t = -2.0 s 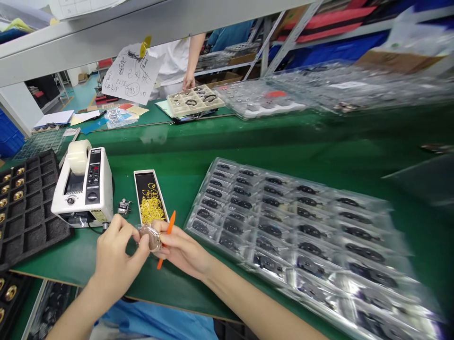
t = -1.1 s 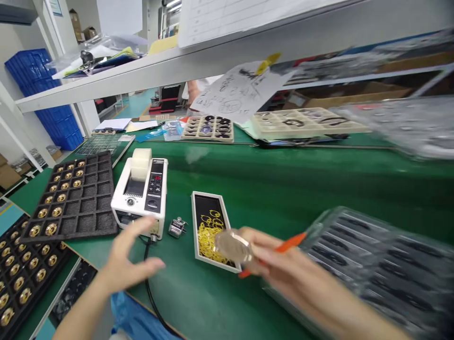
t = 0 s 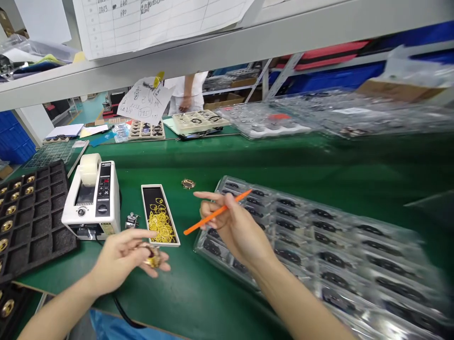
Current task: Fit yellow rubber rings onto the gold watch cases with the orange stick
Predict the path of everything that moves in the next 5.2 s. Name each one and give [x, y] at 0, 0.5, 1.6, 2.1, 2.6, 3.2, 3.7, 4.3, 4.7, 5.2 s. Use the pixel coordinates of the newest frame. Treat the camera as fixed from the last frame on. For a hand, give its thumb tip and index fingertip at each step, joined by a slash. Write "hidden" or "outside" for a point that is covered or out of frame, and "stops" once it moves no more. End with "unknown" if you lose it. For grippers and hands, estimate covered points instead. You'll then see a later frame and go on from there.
orange stick: [218, 212] [190, 238] [182, 254] [202, 250] [177, 262] [224, 252] [215, 248] [212, 248] [181, 255] [177, 243]
gold watch case: [151, 256] [149, 223] [154, 226] [156, 228] [155, 228] [157, 236] [155, 237] [151, 237] [155, 236] [161, 239]
left hand: [144, 240]/[148, 232] [148, 223]/[151, 212] [155, 230]/[155, 216] [156, 232]/[157, 217] [155, 228]/[156, 218] [160, 238]/[158, 232] [163, 244]/[159, 231] [163, 242]/[157, 233] [161, 238]/[160, 228] [161, 247]/[167, 227]
right hand: [222, 192]/[194, 198] [177, 234]/[170, 237] [170, 245]/[158, 242] [183, 240]/[174, 238] [165, 249]/[154, 242] [203, 238]/[188, 236] [193, 234]/[183, 232] [192, 235]/[181, 235] [175, 241]/[167, 246] [170, 241]/[165, 244]

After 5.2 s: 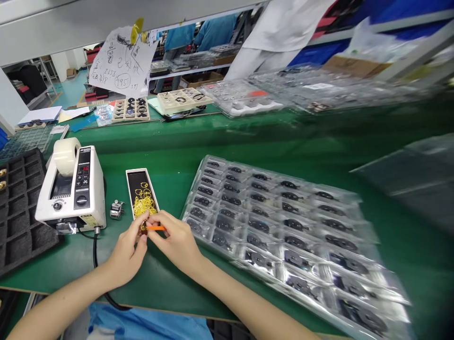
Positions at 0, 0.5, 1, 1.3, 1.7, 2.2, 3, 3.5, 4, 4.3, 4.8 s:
orange stick: [160, 228] [168, 219] [277, 174] [280, 172] [279, 169] [258, 166] [173, 210] [168, 215] [165, 219] [162, 219] [157, 218]
gold watch case: [143, 227] [129, 213] [128, 214] [125, 214] [127, 217] [128, 216] [130, 216] [140, 220] stops
left hand: [144, 233]/[150, 213] [128, 218]/[130, 202] [129, 218]/[130, 205] [129, 218]/[131, 206] [132, 222]/[136, 208] [132, 221]/[137, 208] [136, 224]/[134, 207] [143, 230]/[142, 210] [145, 231]/[146, 211] [145, 225]/[145, 211] [145, 219]/[142, 214]
right hand: [153, 226]/[149, 230] [153, 215]/[163, 224] [266, 176]/[257, 179] [268, 176]/[262, 177] [263, 175]/[258, 178] [251, 174]/[260, 174] [170, 203]/[160, 206] [149, 217]/[148, 225] [147, 219]/[145, 226] [146, 218]/[146, 224] [144, 218]/[145, 220]

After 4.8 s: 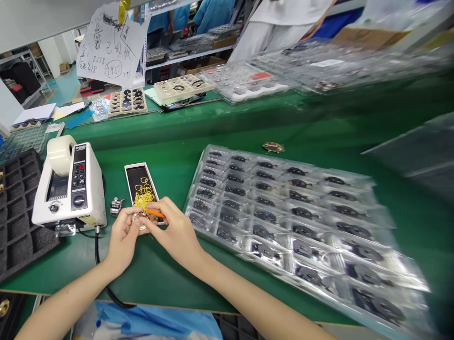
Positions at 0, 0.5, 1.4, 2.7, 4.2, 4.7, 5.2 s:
orange stick: [158, 214] [169, 245] [162, 235] [163, 232] [169, 236] [165, 232] [165, 235]
gold watch case: [139, 218] [138, 222] [138, 227] [138, 226] [138, 231] [137, 228] [137, 226]
left hand: [145, 217]/[142, 212] [143, 222]/[139, 226] [148, 225]/[142, 218] [148, 224]/[140, 219] [150, 231]/[142, 236] [150, 227]/[143, 235] [144, 221]/[137, 232]
right hand: [145, 216]/[145, 217] [150, 223]/[147, 226] [150, 225]/[139, 222] [148, 223]/[143, 225] [147, 228]/[156, 242] [144, 225]/[156, 240] [142, 225]/[153, 238]

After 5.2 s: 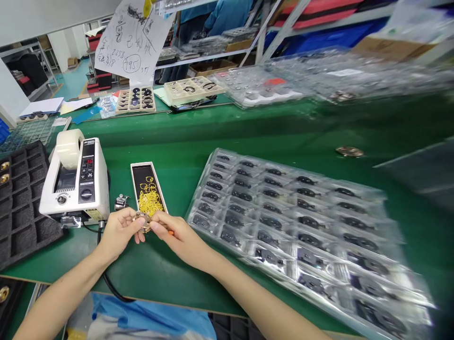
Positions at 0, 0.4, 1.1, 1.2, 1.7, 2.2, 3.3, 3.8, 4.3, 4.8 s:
orange stick: [170, 232] [172, 230] [179, 225] [176, 226] [168, 233] [167, 234] [162, 236] [177, 184] [189, 186] [206, 189]
gold watch case: [143, 222] [145, 224] [148, 226] [149, 230] [152, 244] [151, 246] [142, 250] [150, 191] [163, 179] [185, 159]
gold watch case: hidden outside outside outside outside outside outside outside outside [117, 243]
left hand: [150, 218]/[142, 229] [142, 226]/[155, 220] unknown
right hand: [148, 221]/[157, 235] [154, 218]/[156, 227] [158, 222]/[158, 228] [158, 224]/[157, 229] [159, 237]/[157, 238] [157, 236]/[157, 240] [154, 238]/[154, 241] [157, 189]/[164, 189] unknown

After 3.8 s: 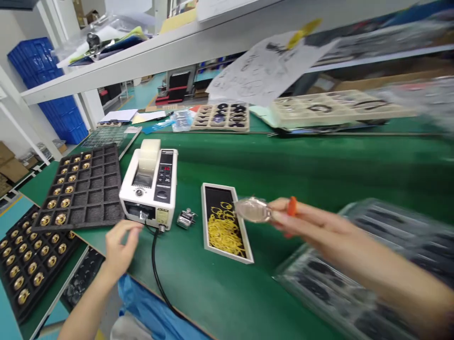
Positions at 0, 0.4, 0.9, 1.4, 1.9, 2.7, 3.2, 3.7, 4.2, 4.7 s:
orange stick: [291, 216] [317, 224] [360, 238] [289, 257] [287, 274] [268, 271] [335, 274] [258, 268] [259, 260] [267, 257]
gold watch case: [253, 210] [285, 201] [342, 185] stops
gold watch case: [61, 218] [60, 218] [196, 244] [220, 221] [221, 222] [224, 230] [222, 239] [229, 240] [235, 245] [218, 225]
left hand: [133, 225]/[140, 227] [63, 216]/[62, 216] [200, 236]/[195, 233] [220, 223]/[220, 211] [220, 223]/[219, 209] [227, 231]/[225, 218] [236, 245]/[227, 233] [238, 248]/[238, 236] [231, 254]/[246, 241] [230, 231]/[216, 220]

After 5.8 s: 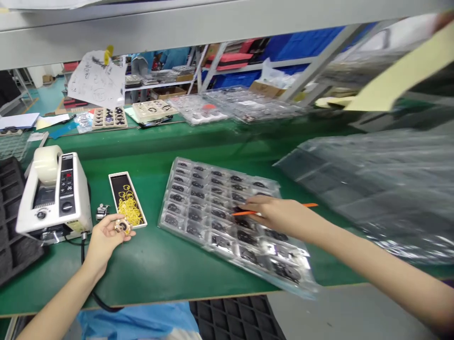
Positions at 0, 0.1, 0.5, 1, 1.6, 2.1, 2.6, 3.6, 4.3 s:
orange stick: [273, 210] [254, 211] [160, 216] [143, 218] [136, 222] [139, 231] [146, 234] [144, 235] [144, 246]
gold watch case: [122, 227] [121, 226] [121, 226] [123, 225] [121, 222] [124, 226] [122, 229] [121, 230] [119, 235]
left hand: [132, 232]/[123, 218] [132, 233]/[123, 217] [126, 236]/[123, 216] [133, 236]/[126, 215] [130, 223]/[125, 216] [125, 228]/[128, 230] [130, 226]/[124, 223] [130, 231]/[124, 225] [131, 237]/[122, 238]

